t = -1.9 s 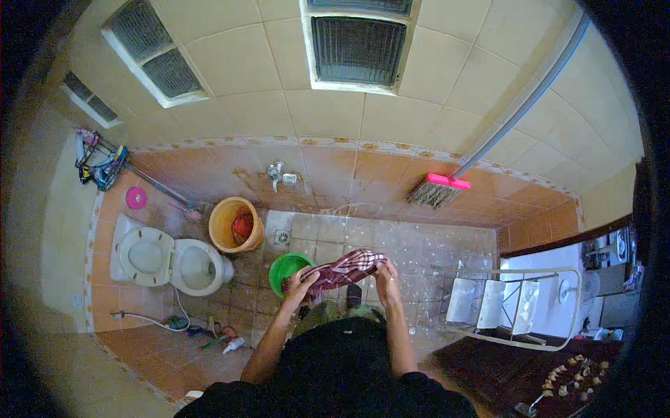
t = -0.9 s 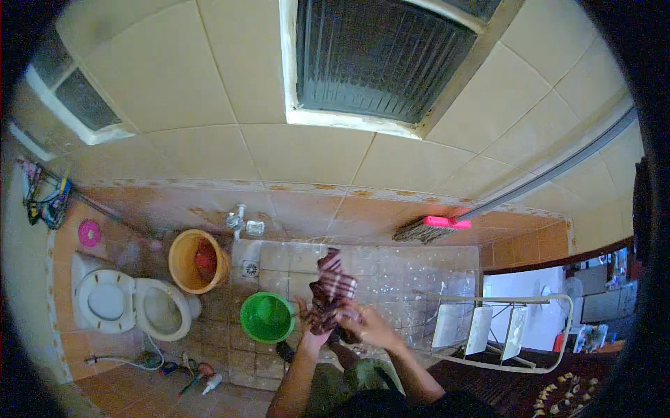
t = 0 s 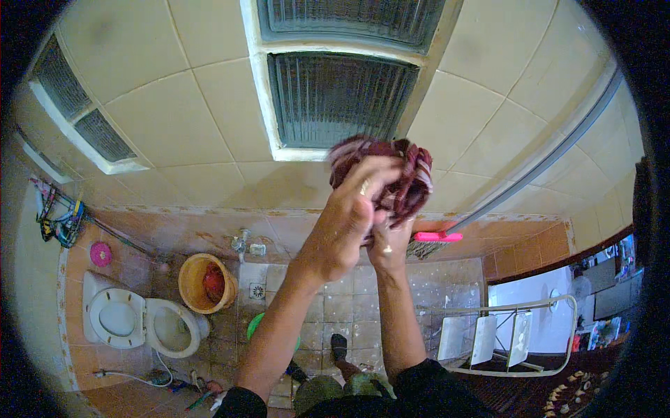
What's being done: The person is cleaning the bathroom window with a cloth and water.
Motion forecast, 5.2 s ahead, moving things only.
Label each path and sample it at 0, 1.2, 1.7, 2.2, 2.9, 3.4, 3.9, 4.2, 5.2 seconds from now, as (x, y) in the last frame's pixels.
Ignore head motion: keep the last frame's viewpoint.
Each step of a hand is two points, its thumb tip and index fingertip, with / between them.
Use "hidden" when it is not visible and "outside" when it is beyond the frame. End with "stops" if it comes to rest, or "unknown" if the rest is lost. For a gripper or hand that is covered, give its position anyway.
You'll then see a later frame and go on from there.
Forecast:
maroon plaid cloth: (396, 176) (327, 125) (346, 83) (368, 293) (375, 408) (344, 345) (383, 395) (386, 375) (404, 359)
left hand: (366, 208)/(398, 176) (253, 357)/(248, 351) (256, 368)/(251, 361) (256, 374)/(255, 371) (251, 365)/(252, 364) (244, 375)/(240, 371) (253, 372)/(252, 369) (259, 348)/(259, 348) (288, 379)/(292, 380)
right hand: (371, 218)/(402, 169) (338, 138)/(323, 103) (324, 100)/(327, 76) (374, 303)/(368, 290) (367, 400)/(371, 394) (344, 342)/(350, 328) (383, 395)/(392, 390) (386, 378)/(398, 367) (404, 363)/(411, 350)

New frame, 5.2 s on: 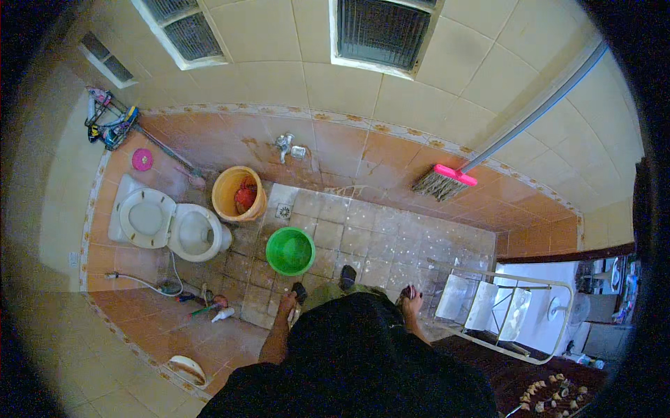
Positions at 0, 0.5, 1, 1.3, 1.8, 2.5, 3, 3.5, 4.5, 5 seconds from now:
maroon plaid cloth: (407, 295) (389, 269) (318, 255) (331, 247) (372, 175) (392, 147) (400, 135) (404, 101) (405, 88) (389, 84)
left hand: (297, 292)/(300, 295) (297, 291)/(296, 279) (311, 234)/(316, 225) (315, 219)/(323, 216) (372, 179)/(364, 167) (388, 154)/(380, 142) (378, 136)/(379, 135) (396, 93)/(417, 96) (401, 88)/(421, 91) (383, 84)/(406, 86)
right hand: (407, 299)/(416, 287) (383, 266)/(389, 251) (309, 249)/(317, 234) (322, 233)/(325, 218) (390, 163)/(387, 166) (399, 145)/(414, 138) (418, 111)/(422, 101) (414, 93)/(406, 71) (408, 89)/(404, 70) (389, 86)/(384, 69)

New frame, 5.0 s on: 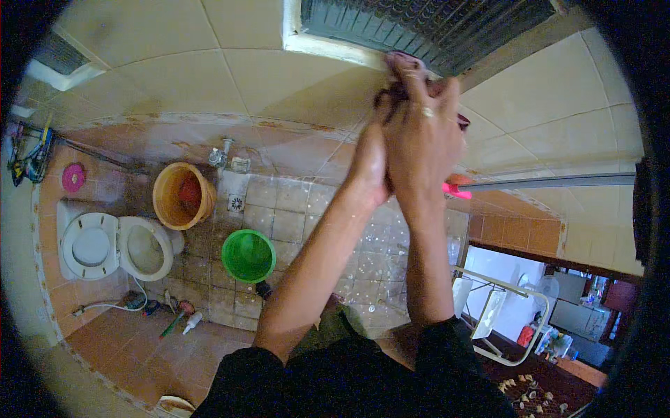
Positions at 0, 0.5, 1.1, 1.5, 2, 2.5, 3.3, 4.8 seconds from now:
maroon plaid cloth: (400, 92) (387, 85) (341, 73) (329, 71) (309, 73) (314, 74) (317, 72) (192, 323)
left hand: (389, 92)/(426, 96) (366, 87)/(416, 90) (331, 84)/(372, 78) (316, 78)/(350, 65) unknown
right hand: (401, 98)/(398, 64) (390, 93)/(391, 58) (344, 88)/(345, 49) (333, 77)/(319, 39) (319, 80)/(307, 40) (326, 82)/(315, 41) (320, 80)/(317, 40) (296, 291)/(295, 279)

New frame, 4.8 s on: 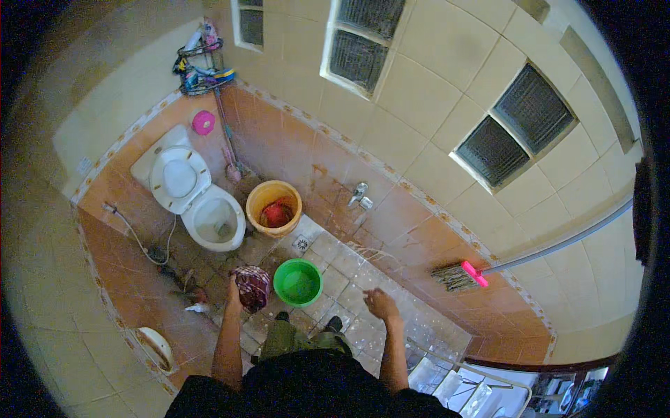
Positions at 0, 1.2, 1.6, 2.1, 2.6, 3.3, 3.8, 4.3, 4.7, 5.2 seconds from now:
maroon plaid cloth: (251, 287) (275, 296) (281, 287) (283, 237) (279, 196) (351, 170) (349, 180) (330, 195) (222, 195) (212, 178)
chrome tap handle: (358, 192) (358, 192) (358, 192) (358, 192) (358, 192) (364, 193) (363, 190) (352, 160) stops
left hand: (236, 273)/(250, 272) (268, 312)/(267, 290) (281, 270)/(282, 263) (286, 220)/(288, 217) (297, 198)/(292, 195) (358, 201)/(373, 198) (362, 200)/(369, 200) (333, 198)/(338, 195) (230, 197)/(233, 192) (220, 180)/(222, 177)
right hand: (364, 299)/(364, 293) (280, 309)/(280, 298) (328, 280)/(325, 270) (337, 254)/(331, 254) (278, 229)/(281, 235) (353, 230)/(351, 219) (354, 232)/(353, 221) (366, 305)/(373, 302) (392, 183)/(391, 184) (363, 12)/outside

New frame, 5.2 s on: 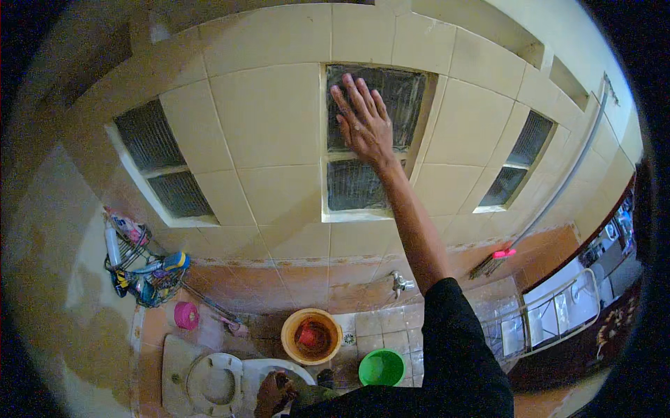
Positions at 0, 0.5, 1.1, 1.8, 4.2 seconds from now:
left hand: (295, 382)/(288, 375) (293, 380)/(285, 375) (292, 386)/(284, 381) (284, 394)/(276, 387) (277, 387)/(273, 379)
right hand: (340, 119)/(335, 89) (377, 102)/(395, 77) (363, 104)/(385, 80) (334, 112)/(329, 82) (390, 71)/(397, 88)

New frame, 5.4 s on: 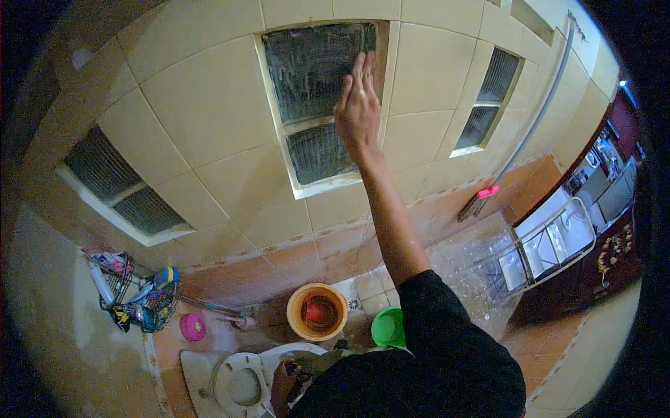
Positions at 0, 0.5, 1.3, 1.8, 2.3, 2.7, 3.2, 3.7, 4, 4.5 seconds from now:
maroon plaid cloth: (294, 376) (293, 381) (300, 385) (299, 386) (300, 387) (301, 385) (333, 274) (378, 238) (371, 242) (360, 287)
chrome tap handle: (407, 243) (407, 243) (407, 243) (407, 243) (407, 243) (407, 243) (407, 243) (406, 245) (398, 243) (392, 244)
left hand: (297, 375)/(291, 368) (297, 383)/(289, 376) (306, 374)/(298, 369) (302, 379)/(294, 374) (303, 380)/(297, 375) (306, 375)/(296, 370) (369, 275)/(363, 264) (405, 249)/(402, 244) (402, 248)/(397, 243) (383, 277)/(371, 266)
right hand: (367, 72)/(380, 51) (357, 90)/(368, 69) (356, 130)/(365, 110) (328, 139)/(333, 115) (355, 199)/(350, 202) (400, 269)/(397, 272) (398, 270)/(389, 267) (406, 262)/(396, 259) (397, 262)/(388, 259) (424, 280)/(419, 283)

